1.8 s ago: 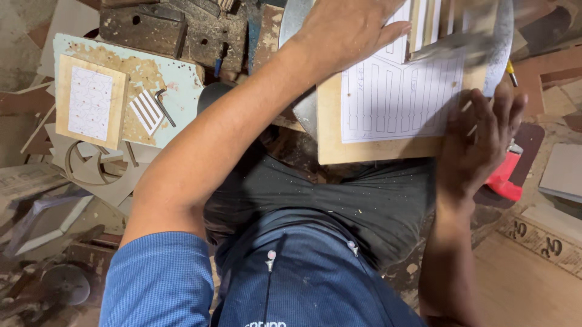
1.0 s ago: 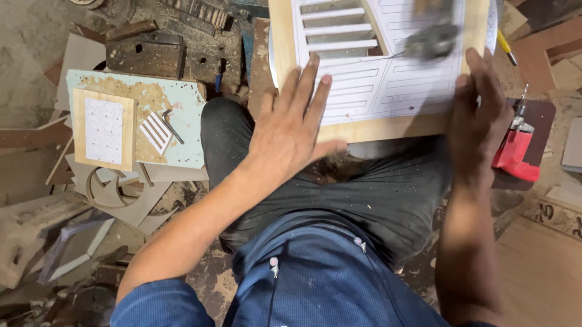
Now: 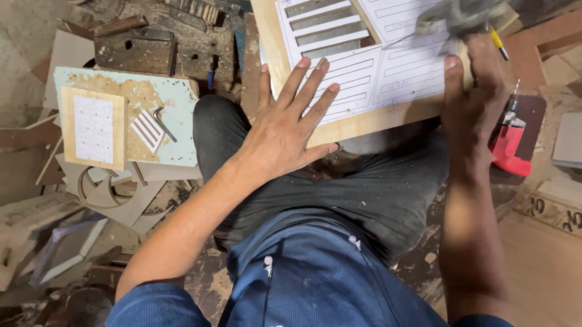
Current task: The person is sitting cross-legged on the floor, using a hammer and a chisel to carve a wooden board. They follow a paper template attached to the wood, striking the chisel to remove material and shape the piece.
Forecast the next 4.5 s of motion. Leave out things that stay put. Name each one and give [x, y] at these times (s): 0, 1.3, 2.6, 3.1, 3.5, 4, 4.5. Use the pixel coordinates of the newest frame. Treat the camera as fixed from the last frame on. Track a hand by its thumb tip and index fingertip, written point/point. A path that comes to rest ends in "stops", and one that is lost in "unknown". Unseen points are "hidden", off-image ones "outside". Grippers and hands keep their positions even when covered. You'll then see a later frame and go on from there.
wooden board with paper template: [366, 50] [363, 40] [362, 33] [361, 31] [361, 25] [362, 27] [361, 32]
left hand: [335, 151]/[336, 85] [339, 142]/[333, 73] [342, 132]/[334, 61] [342, 127]/[334, 56] [341, 127]/[336, 56] [341, 123]/[336, 53] [342, 121]/[333, 49]
right hand: [456, 61]/[467, 37] [456, 38]/[464, 8] [461, 18]/[459, 4] [462, 6]/outside [466, 12]/[465, 4] [468, 8]/outside [364, 97]/[418, 61]

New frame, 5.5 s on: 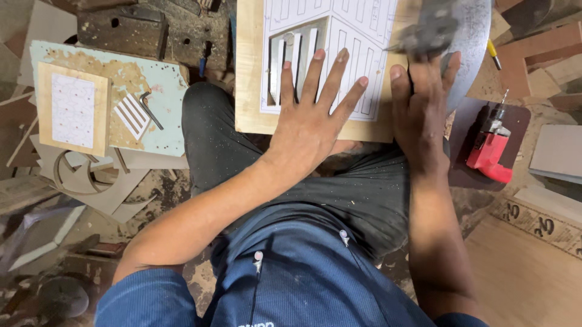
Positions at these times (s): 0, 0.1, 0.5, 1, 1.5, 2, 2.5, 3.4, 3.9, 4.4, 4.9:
wooden board with paper template: [326, 45] [326, 45] [324, 42] [324, 38] [323, 33] [325, 33] [323, 32] outside outside [307, 25] [317, 55]
white comb-shaped wooden cutout: hidden hidden hidden hidden hidden hidden hidden hidden hidden [221, 9] [125, 123]
left hand: [356, 150]/[365, 79] [357, 151]/[366, 78] [355, 145]/[368, 75] [355, 143]/[368, 72] [354, 143]/[368, 70] [353, 139]/[369, 68] [359, 137]/[367, 63] [312, 38]/[312, 26] [313, 24]/[309, 7] [259, 37]/[241, 22] [157, 128]/[119, 112]
right hand: [397, 73]/[411, 47] [394, 71]/[403, 54] [395, 65]/[401, 49] [395, 66]/[401, 50] [400, 61]/[410, 39] [398, 57]/[407, 20] [434, 52]/[441, 41] [252, 125]/[242, 111] [266, 99]/[228, 93] [277, 110]/[241, 105] [340, 160]/[336, 147]

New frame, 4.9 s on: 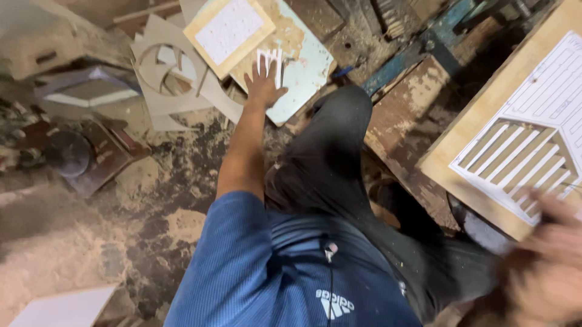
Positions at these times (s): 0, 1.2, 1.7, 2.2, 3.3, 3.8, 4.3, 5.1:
wooden board with paper template: [532, 136] [547, 103] [546, 104] [565, 106] [526, 106] [523, 111] [532, 119] [537, 120]
white comb-shaped wooden cutout: [268, 65] [278, 51] stops
left hand: [289, 87]/[275, 55] outside outside [535, 58]/[541, 25] [520, 38]/[522, 24] [533, 46]/[537, 30] [532, 47]/[534, 24] [542, 49]/[519, 43]
right hand: [482, 220]/[474, 208] outside outside unknown

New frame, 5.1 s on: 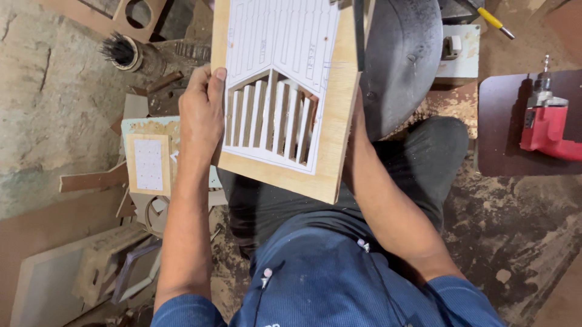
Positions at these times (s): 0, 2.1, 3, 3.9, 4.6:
wooden board with paper template: [284, 80] [299, 78] [316, 77] stops
left hand: [217, 65]/[219, 65] [287, 42]/[266, 7] [270, 99]/[272, 82] [269, 97]/[273, 81] [269, 95]/[271, 77]

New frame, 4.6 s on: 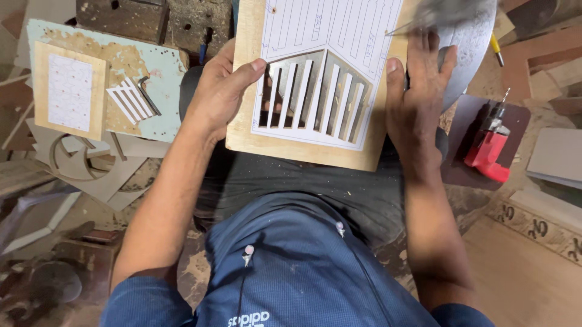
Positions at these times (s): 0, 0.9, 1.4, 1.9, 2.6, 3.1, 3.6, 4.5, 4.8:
wooden board with paper template: [323, 59] [321, 54] [320, 54] [323, 45] [323, 46] [323, 44] [325, 44] [331, 33] [329, 34]
left hand: [262, 63]/[265, 38] [263, 58]/[265, 31] [263, 54]/[266, 25] [262, 57]/[262, 31] [261, 49]/[264, 23] [264, 45]/[267, 19] [265, 42]/[265, 15] [265, 34]/[268, 6] [265, 32]/[268, 6]
right hand: [393, 61]/[414, 28] [395, 59]/[416, 25] [396, 56]/[415, 23] [396, 51]/[411, 20] [397, 45]/[410, 15] [401, 45]/[410, 18] [404, 40]/[414, 13] [409, 32]/outside [408, 28]/outside

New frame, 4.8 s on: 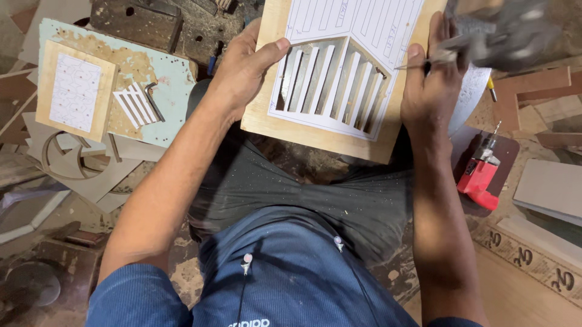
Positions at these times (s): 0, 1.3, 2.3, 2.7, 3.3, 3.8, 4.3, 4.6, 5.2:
wooden board with paper template: [344, 53] [363, 106] [380, 107] [379, 106] [381, 104] [377, 99] [380, 95] stops
left hand: [285, 45]/[289, 23] [376, 46]/outside [372, 54]/[386, 18] [370, 50]/[383, 17] [366, 60]/[380, 27] [364, 56]/[379, 21] [365, 52]/[379, 17] [366, 50]/[378, 13] [365, 43]/[377, 6]
right hand: [415, 54]/[452, 21] [420, 61]/[456, 36] [448, 136]/[475, 118] [452, 129]/[474, 113] [457, 127]/[477, 108] [454, 123]/[475, 102] [456, 119]/[479, 100] [458, 115]/[482, 95] [459, 109]/[483, 91]

